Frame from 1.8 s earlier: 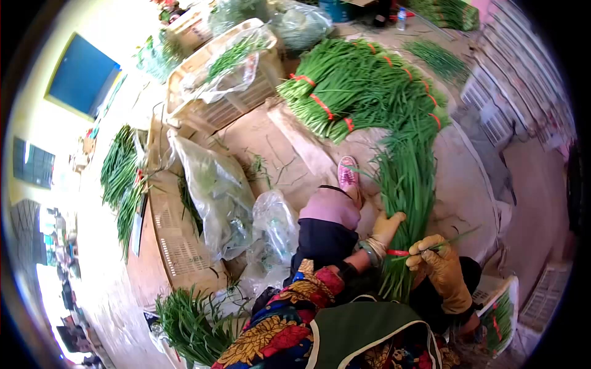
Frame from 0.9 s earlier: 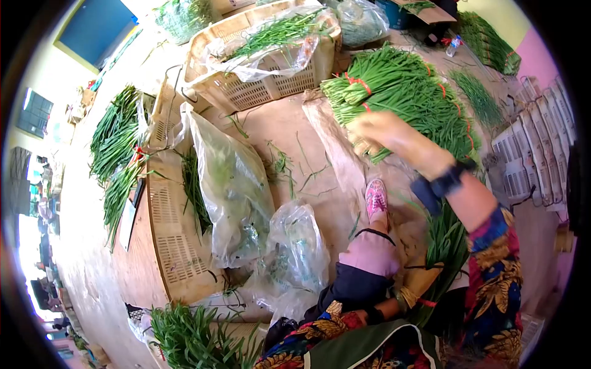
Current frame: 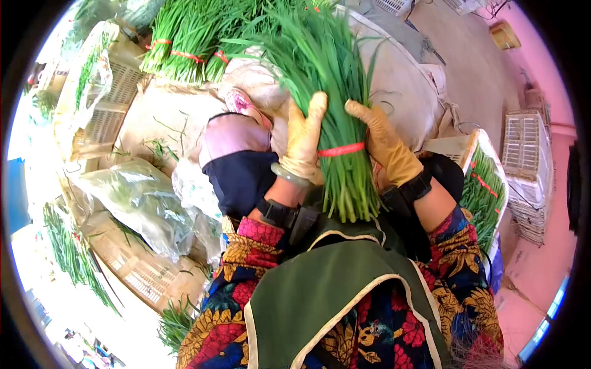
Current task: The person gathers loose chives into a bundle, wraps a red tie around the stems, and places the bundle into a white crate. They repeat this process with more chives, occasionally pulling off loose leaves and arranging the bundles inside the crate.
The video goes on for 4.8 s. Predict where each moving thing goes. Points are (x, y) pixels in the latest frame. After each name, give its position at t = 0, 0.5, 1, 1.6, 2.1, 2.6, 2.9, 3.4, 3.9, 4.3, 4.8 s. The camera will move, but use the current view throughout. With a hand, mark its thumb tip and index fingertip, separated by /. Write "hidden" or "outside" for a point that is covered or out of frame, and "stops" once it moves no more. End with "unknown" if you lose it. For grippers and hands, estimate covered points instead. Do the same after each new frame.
chive bundle with red tie: (332, 101) (335, 93) (340, 85) (346, 92) (343, 93) (349, 86) (323, 94) (338, 103) (367, 99) (366, 100) (362, 78)
left hand: (320, 94)/(314, 82) (328, 101)/(320, 94) (350, 111)/(335, 94) (333, 102)/(328, 92) (329, 106)/(326, 96) (331, 106)/(327, 95) (305, 94)/(299, 84) (303, 78)/(309, 70) (361, 122)/(358, 118) (359, 116)/(354, 104) (326, 105)/(326, 101)
right hand: (351, 102)/(338, 97) (354, 101)/(349, 91) (344, 103)/(352, 83) (366, 86)/(363, 78) (358, 88)/(355, 76) (384, 90)/(377, 73) (383, 100)/(386, 66) (341, 135)/(341, 111) (376, 100)/(360, 99) (390, 99)/(372, 89) (385, 139)/(367, 112)

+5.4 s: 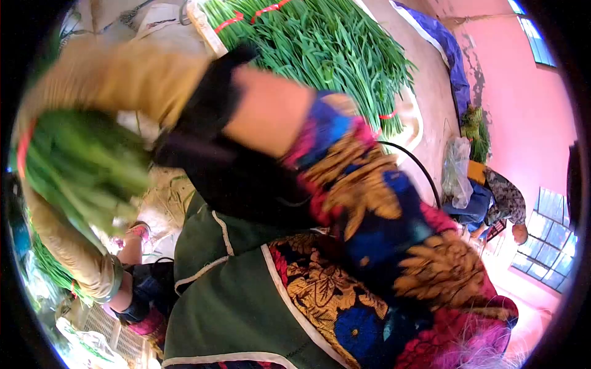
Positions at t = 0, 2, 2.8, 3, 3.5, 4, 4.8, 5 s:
chive bundle with red tie: (74, 161) (358, 79) hidden hidden hidden hidden hidden hidden
chive bundle with red tie: hidden (79, 171) (79, 171) (88, 179) (90, 152) (56, 254) (66, 282) (69, 277)
left hand: (30, 191)/(38, 146) (91, 201)/(89, 189) (100, 276)/(87, 266) (98, 271)/(92, 264) (103, 270)/(87, 254) (61, 267)/(55, 260) (75, 295)/(69, 288) (77, 291)/(73, 285)
right hand: (44, 166)/(54, 126) (354, 42)/(359, 25) (72, 165)/(78, 160) (67, 168)/(74, 162) (76, 143)/(80, 141) (60, 247)/(47, 227) (50, 254)/(36, 246) (49, 254)/(37, 248)

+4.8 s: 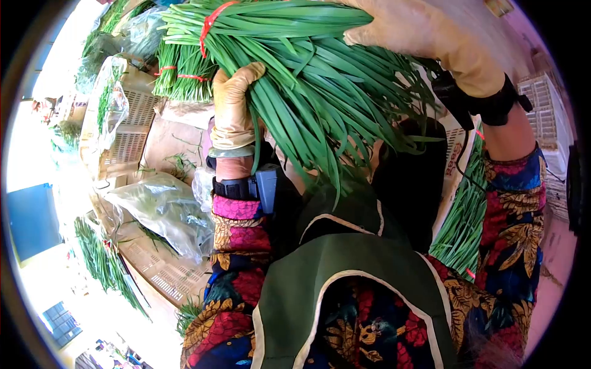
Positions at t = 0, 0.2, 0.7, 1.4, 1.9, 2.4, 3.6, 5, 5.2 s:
chive bundle with red tie: (286, 55) (294, 61) (272, 63) (315, 49) (341, 66) (315, 81) (314, 84) (328, 87) (331, 94)
left hand: (256, 69)/(256, 57) (255, 72)/(257, 64) (250, 73)/(254, 67) (313, 76)/(301, 34) (288, 105)/(238, 58) (311, 86)/(302, 75) (284, 91)/(294, 82) (321, 107)/(314, 90) (326, 112)/(319, 94)
right hand: (353, 38)/(332, 9) (359, 39)/(336, 10) (402, 71)/(379, 39) (398, 22)/(333, 65) (396, 58)/(351, 67) (318, 80)/(318, 65) (335, 70)/(326, 61) outside outside

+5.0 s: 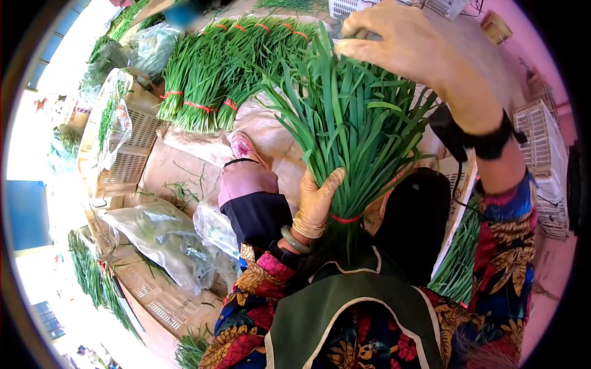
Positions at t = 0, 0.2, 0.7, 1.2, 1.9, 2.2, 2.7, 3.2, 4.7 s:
chive bundle with red tie: (349, 152) (351, 160) (409, 173) (427, 211) (443, 227) (443, 227) (409, 217) (402, 223) (394, 206)
thin chive stalk with bud: hidden hidden hidden hidden (484, 171) (435, 168) (523, 202) (476, 183) (460, 211)
left hand: (341, 172)/(334, 152) (345, 177)/(339, 157) (398, 226)/(371, 147) (387, 236)/(407, 192) (478, 182)/(492, 178) (445, 135)/(446, 135) (480, 200)/(486, 160) (424, 221)/(436, 126) (387, 224)/(368, 168)
right hand: (360, 49)/(360, 38) (354, 56)/(362, 55) (475, 87)/(486, 93) (519, 286)/(524, 269) (513, 198)/(508, 196) (464, 164)/(459, 145) (445, 182)/(448, 174) (442, 204)/(438, 186) (417, 218)/(412, 206)

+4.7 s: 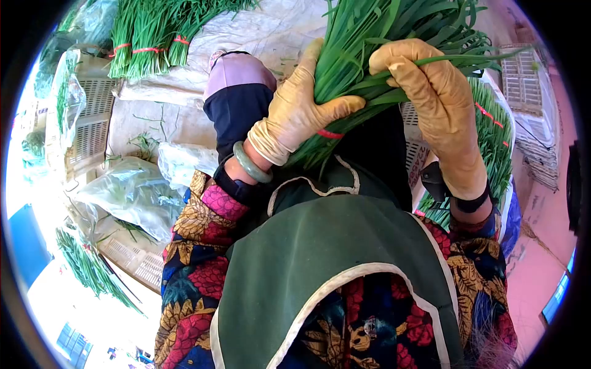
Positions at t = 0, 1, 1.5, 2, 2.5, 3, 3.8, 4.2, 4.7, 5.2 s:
chive bundle with red tie: (360, 74) (366, 73) (367, 84) (364, 85) (358, 78) (371, 71) (337, 39) (273, 80) (235, 16) outside
thin chive stalk with bud: (457, 58) (454, 80) (482, 136) (482, 120) (411, 62) (415, 60) (291, 39) hidden hidden hidden
left hand: (357, 107)/(322, 43) (357, 103)/(326, 45) (345, 95)/(326, 52) (354, 132)/(326, 46) (358, 131)/(329, 45) (352, 118)/(332, 48) (333, 88)/(320, 64) (292, 67)/(288, 56) (246, 38)/(259, 32) outside/(372, 6)
right hand: (394, 67)/(382, 57) (409, 78)/(388, 78) (412, 112)/(394, 103) (412, 109)/(394, 106) (369, 94)/(371, 86) (395, 76)/(392, 91) (312, 119)/(295, 90) unknown

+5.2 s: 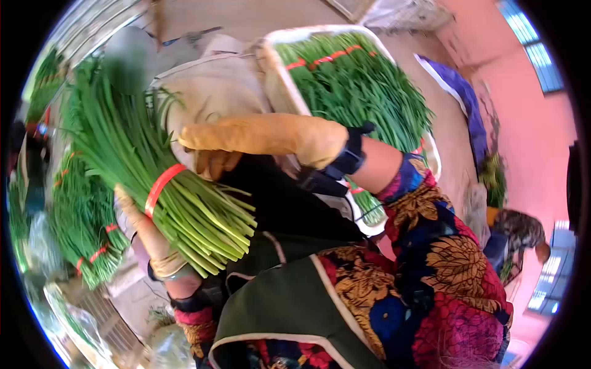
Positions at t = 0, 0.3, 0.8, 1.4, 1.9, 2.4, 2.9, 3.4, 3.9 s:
chive bundle with red tie: (139, 157) (269, 89) (451, 93) (417, 115) (418, 120) (419, 116) (418, 115) (402, 115) (402, 115)
left hand: (121, 188)/(149, 160) (241, 100)/(244, 90) (254, 90)/(259, 91) (248, 98)/(248, 100) (250, 101)/(250, 103) (247, 105)/(250, 105) (241, 109)/(246, 111) (256, 97)/(260, 103) (256, 100)/(259, 103)
right hand: (200, 143)/(196, 161) (284, 85)/(257, 81) (446, 102)/(448, 91) (420, 136)/(427, 118) (423, 142)/(429, 121) (422, 144)/(428, 125) (433, 89)/(417, 93) (399, 88)/(402, 84) (393, 87)/(397, 79)

